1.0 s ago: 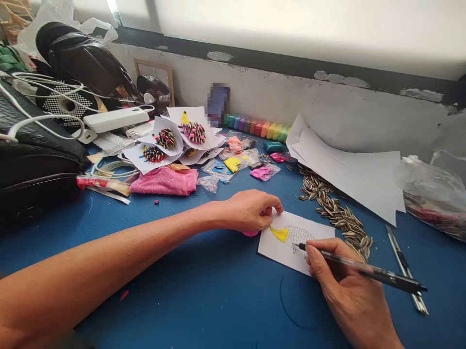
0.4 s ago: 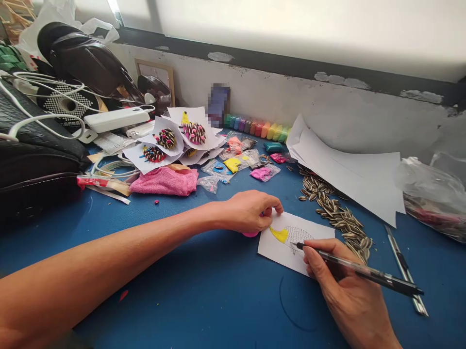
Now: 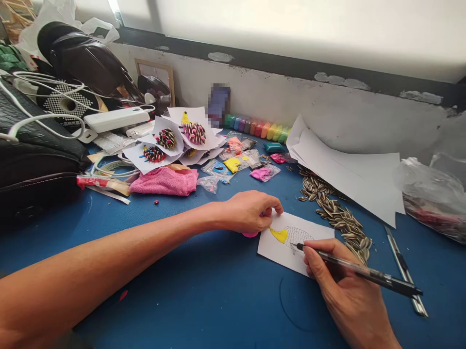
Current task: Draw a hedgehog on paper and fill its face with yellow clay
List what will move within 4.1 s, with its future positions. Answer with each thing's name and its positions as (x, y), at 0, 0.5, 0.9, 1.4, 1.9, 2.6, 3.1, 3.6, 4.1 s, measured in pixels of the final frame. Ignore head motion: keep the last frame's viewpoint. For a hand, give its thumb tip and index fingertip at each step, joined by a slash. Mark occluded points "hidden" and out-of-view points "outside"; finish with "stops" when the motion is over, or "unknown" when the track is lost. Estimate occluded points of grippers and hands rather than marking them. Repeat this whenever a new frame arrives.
black ballpoint pen: (358, 269) (359, 269) (355, 269) (368, 271) (361, 268) (368, 270) (365, 270) (379, 272) (368, 269)
right hand: (306, 250)/(303, 251) (303, 249)/(300, 250) (302, 251)/(298, 249) (307, 249)/(306, 253) (306, 250)/(305, 255) (312, 248)/(311, 257) (310, 251)/(310, 259) (317, 249)/(316, 259) (313, 251)/(312, 258)

